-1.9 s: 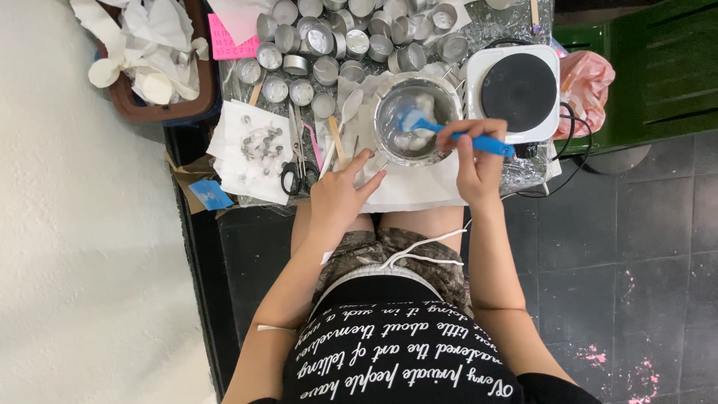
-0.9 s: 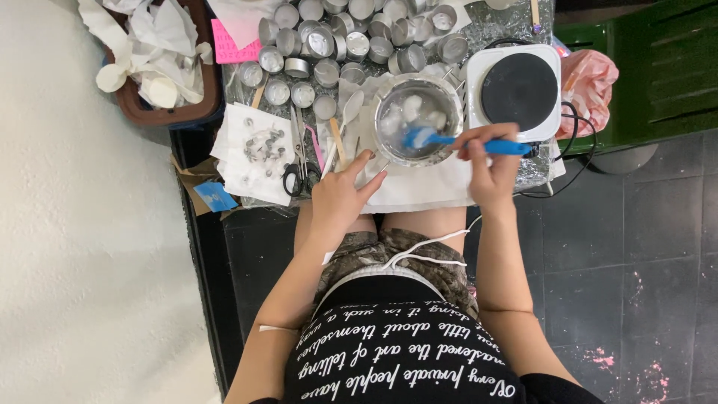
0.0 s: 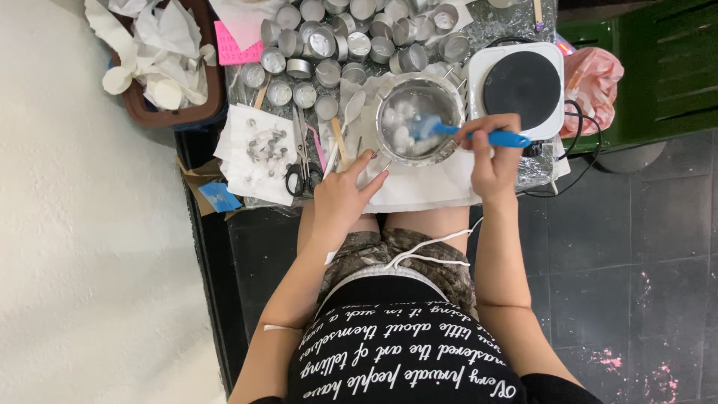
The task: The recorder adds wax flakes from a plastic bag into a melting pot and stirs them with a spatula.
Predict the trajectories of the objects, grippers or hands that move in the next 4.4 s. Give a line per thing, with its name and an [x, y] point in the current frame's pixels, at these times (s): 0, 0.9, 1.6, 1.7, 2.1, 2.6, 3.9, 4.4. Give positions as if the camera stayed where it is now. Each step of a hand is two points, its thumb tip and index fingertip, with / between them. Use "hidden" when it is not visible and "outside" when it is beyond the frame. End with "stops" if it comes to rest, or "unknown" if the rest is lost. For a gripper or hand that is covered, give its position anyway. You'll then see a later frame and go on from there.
blue silicone spatula: [469, 134] [455, 142] [437, 140] [456, 135] [441, 139] [445, 131] [444, 126] [440, 133]
metal melting pot: [417, 120] [405, 133] stops
left hand: [385, 174]/[371, 152] [372, 184]/[355, 168] [375, 184]/[354, 188] stops
right hand: [474, 132]/[480, 132] [455, 142]/[464, 139] [439, 142]/[452, 140] [462, 137]/[471, 135] [444, 132]/[451, 132] [448, 130]/[458, 129] [451, 119]/[455, 117] [444, 126]/[449, 124]

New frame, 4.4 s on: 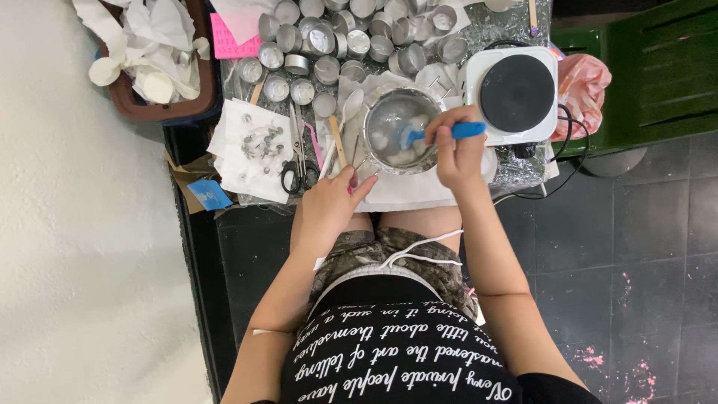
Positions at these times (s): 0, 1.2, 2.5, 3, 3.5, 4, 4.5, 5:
blue silicone spatula: [441, 132] [453, 129] [436, 152] [483, 154] [462, 156] [452, 150] [463, 144] [455, 157]
right hand: [445, 125]/[451, 124] [484, 118]/[483, 124] [479, 156]/[472, 160] [530, 176]/[526, 173] [485, 176]/[500, 174] [474, 136]/[475, 147] [510, 146]/[501, 151] [450, 172]/[475, 175]

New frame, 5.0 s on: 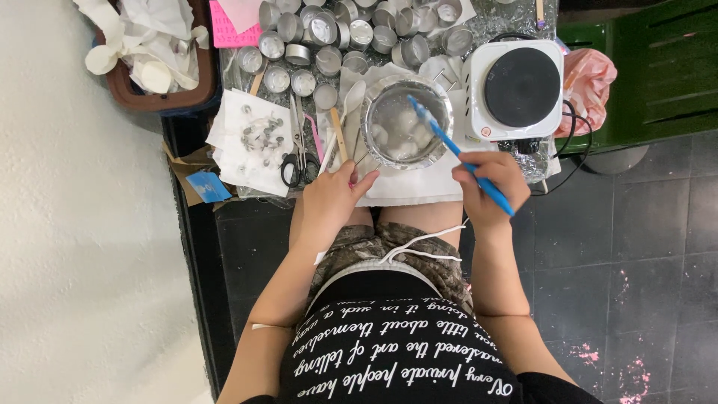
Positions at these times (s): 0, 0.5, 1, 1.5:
blue silicone spatula: [458, 153] [458, 144] [469, 120] [427, 127]
right hand: [453, 168]/[478, 171] [478, 116]/[475, 130] [471, 112]/[485, 108] [428, 127]/[427, 123]

